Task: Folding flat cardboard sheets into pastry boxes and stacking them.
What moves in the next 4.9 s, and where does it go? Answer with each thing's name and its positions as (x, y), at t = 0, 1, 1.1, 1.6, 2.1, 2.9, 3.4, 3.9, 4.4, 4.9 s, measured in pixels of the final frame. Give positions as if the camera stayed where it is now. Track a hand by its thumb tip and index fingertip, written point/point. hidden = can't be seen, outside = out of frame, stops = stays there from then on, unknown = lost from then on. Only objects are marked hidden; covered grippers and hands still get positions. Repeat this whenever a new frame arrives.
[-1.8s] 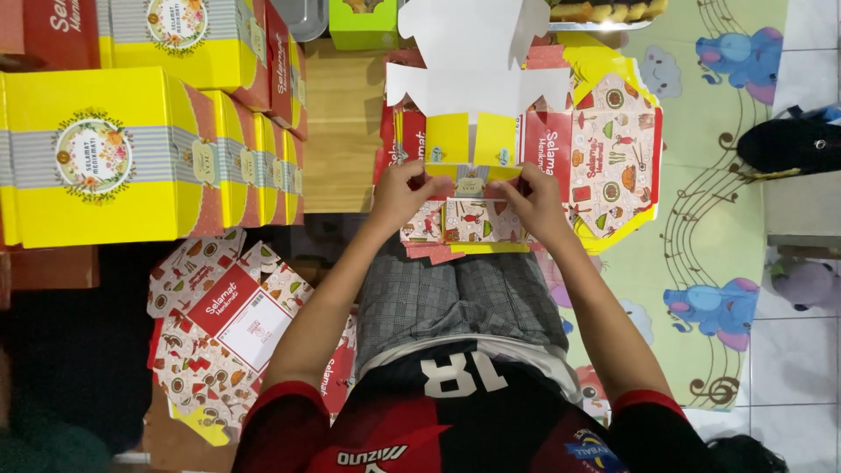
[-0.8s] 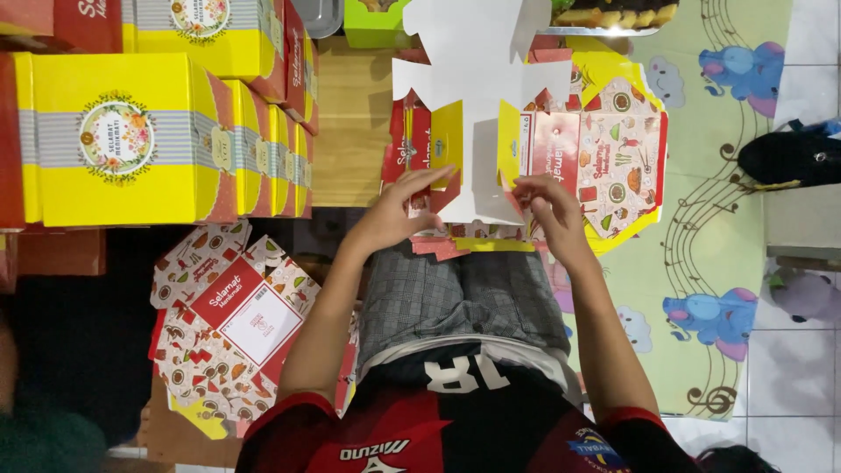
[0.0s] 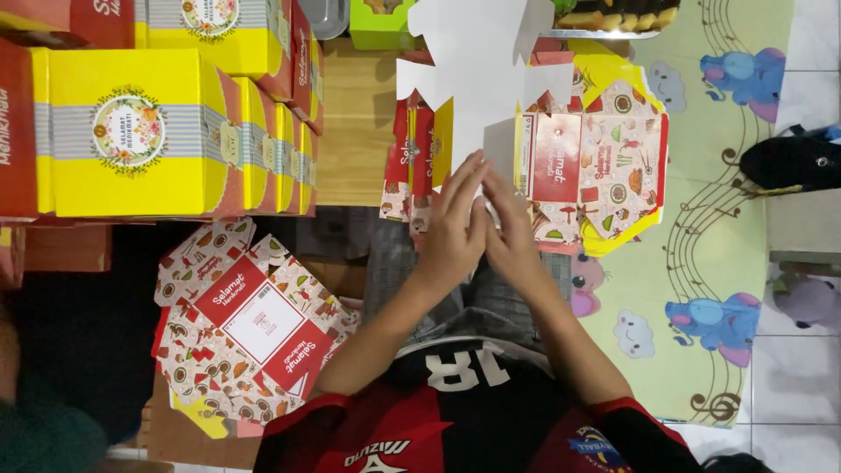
left hand: (485, 196)/(493, 161) (390, 173)/(370, 147) (385, 172)/(379, 153) (427, 192)/(424, 161) (409, 235)/(379, 201) (422, 183)/(418, 177) (430, 181)/(425, 173) (436, 175)/(424, 169) stops
right hand: (481, 208)/(476, 169) (461, 219)/(456, 196) (426, 243)/(425, 211) (431, 164)/(438, 144) (435, 145)/(432, 139) (433, 149)/(427, 151) (437, 149)/(431, 150) (431, 158)/(430, 155) (438, 168)/(437, 166) (436, 173)/(434, 170)

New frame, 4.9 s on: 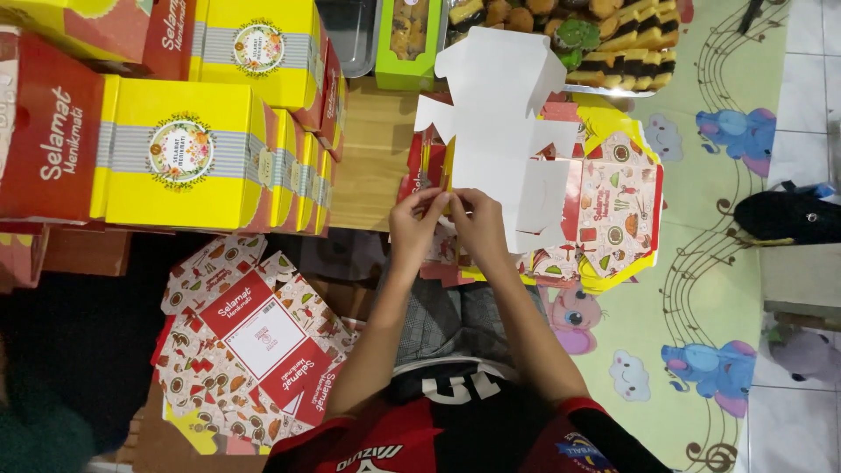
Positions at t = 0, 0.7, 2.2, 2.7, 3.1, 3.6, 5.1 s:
yellow cardboard pastry box with white inside: (493, 145) (487, 143) (489, 146) (509, 147) (538, 172) (539, 183) (533, 200)
left hand: (451, 196)/(442, 189) (446, 192)/(436, 183) (510, 257)/(520, 241) (453, 253)/(464, 259) (451, 246)/(461, 242) (456, 214)/(454, 206) (449, 202)/(446, 200)
right hand: (452, 197)/(449, 195) (445, 204)/(444, 207) (549, 204)/(534, 194) (497, 202)/(507, 194) (484, 206)/(492, 186) (494, 198)/(488, 193) (488, 204)/(485, 200)

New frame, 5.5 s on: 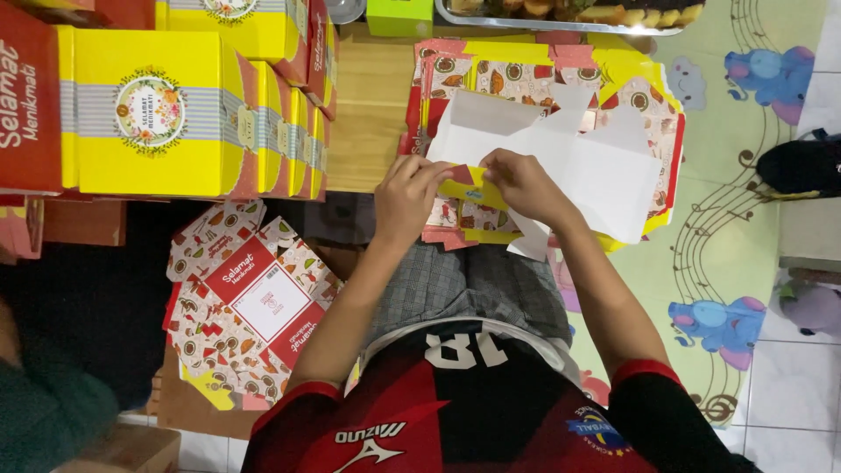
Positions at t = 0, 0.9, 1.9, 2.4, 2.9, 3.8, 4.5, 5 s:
yellow cardboard pastry box with white inside: (539, 163) (535, 152) (540, 130) (534, 132) (537, 132) (548, 130) (550, 139) (547, 140)
left hand: (447, 171)/(448, 169) (451, 174)/(450, 172) (455, 168)/(458, 171) (459, 169)/(459, 170) (464, 175)/(467, 175) (470, 186)/(468, 165) (492, 194)/(496, 190) (501, 181)/(491, 184)
right hand: (493, 175)/(484, 172) (491, 176)/(480, 174) (493, 171)/(481, 171) (491, 168)/(480, 171) (491, 174)/(477, 174) (594, 230)/(565, 199) (568, 182)/(570, 176) (564, 172)/(565, 170)

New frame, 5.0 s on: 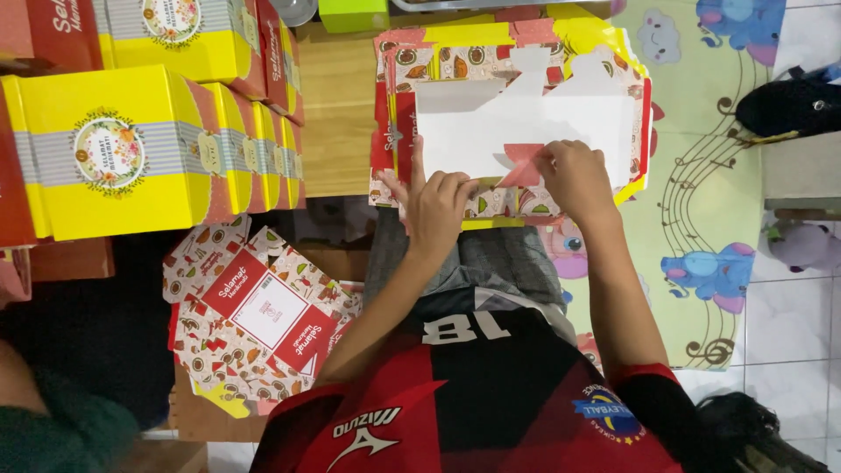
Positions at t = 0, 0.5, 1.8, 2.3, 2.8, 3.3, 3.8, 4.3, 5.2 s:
yellow cardboard pastry box with white inside: (519, 131) (523, 126) (499, 128) (520, 130) (515, 122) (518, 123) (520, 120) (511, 113) (455, 109)
left hand: (477, 179)/(468, 183) (480, 173)/(472, 176) (473, 173)/(471, 176) (480, 175)/(471, 178) (481, 173)/(470, 175) (473, 169)/(463, 169) (471, 175)/(472, 175) (469, 179)/(473, 171) (472, 205)/(480, 195)
right hand: (541, 160)/(542, 157) (531, 177)/(525, 170) (491, 196)/(487, 191) (545, 164)/(544, 165) (541, 146)/(540, 139) (553, 179)/(549, 178) (519, 171)/(516, 171) (485, 174)/(477, 177) (519, 168)/(509, 157)

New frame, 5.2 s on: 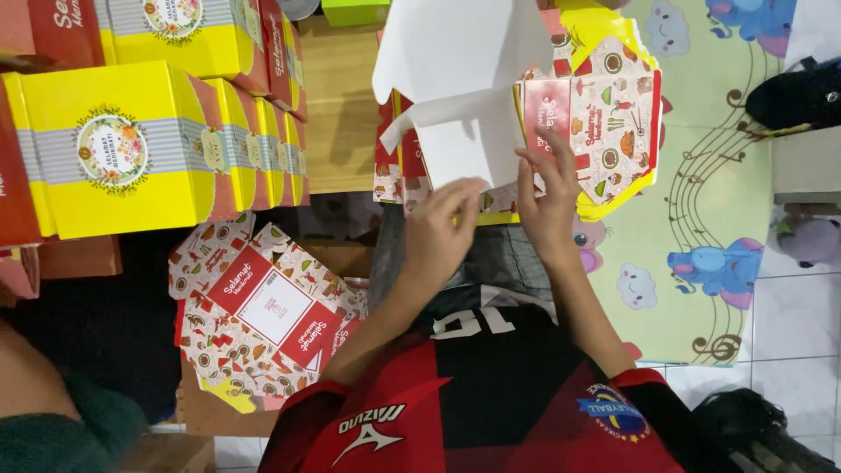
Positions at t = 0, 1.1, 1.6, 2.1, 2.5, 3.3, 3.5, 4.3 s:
yellow cardboard pastry box with white inside: (460, 99) (460, 91) (463, 97) (463, 98) (465, 100) (451, 92) (452, 92) (445, 113)
left hand: (477, 196)/(485, 185) (426, 146)/(429, 143) (454, 155)/(448, 153) (436, 145)/(430, 144) (450, 147)/(437, 143) (452, 132)/(435, 138) (465, 139)/(448, 145) (417, 177)/(414, 160)
right hand: (525, 158)/(515, 147) (471, 168)/(465, 162) (479, 171)/(471, 165) (491, 176)/(480, 171) (502, 165)/(491, 168) (506, 152)/(500, 148) (507, 153)/(498, 155) (444, 209)/(439, 200)

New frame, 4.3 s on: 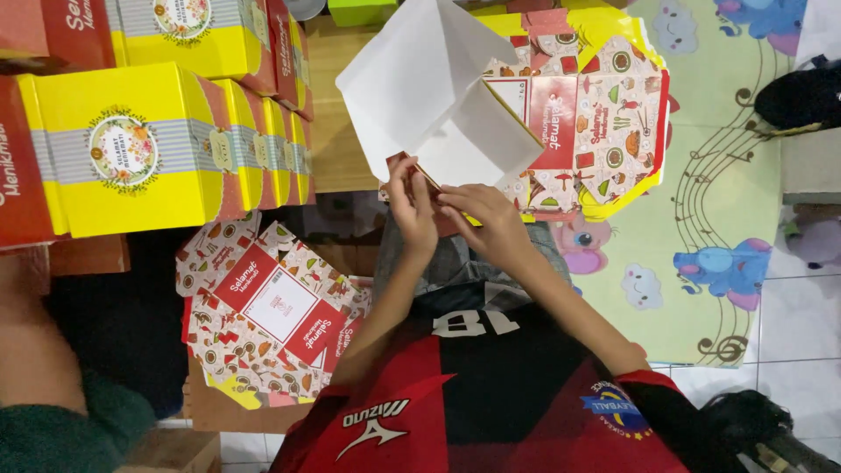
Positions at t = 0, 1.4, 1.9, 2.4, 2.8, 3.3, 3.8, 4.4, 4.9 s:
yellow cardboard pastry box with white inside: (447, 112) (478, 95) (489, 136) (481, 150) (483, 152) (503, 137) (452, 137) (476, 150) (467, 152)
left hand: (419, 176)/(416, 159) (406, 63)/(368, 25) (422, 165)/(427, 131) (443, 178)/(429, 147) (452, 181)/(435, 142) (520, 213)/(481, 151) (483, 193)/(406, 144) (489, 194)/(431, 174) (493, 194)/(426, 162)
right hand: (446, 208)/(440, 199) (565, 47)/(588, 7) (547, 141)/(549, 127) (520, 165)/(529, 139) (516, 171)/(520, 145) (552, 140)/(559, 118) (509, 133)/(501, 126) (531, 127)/(540, 114) (497, 153)/(515, 141)

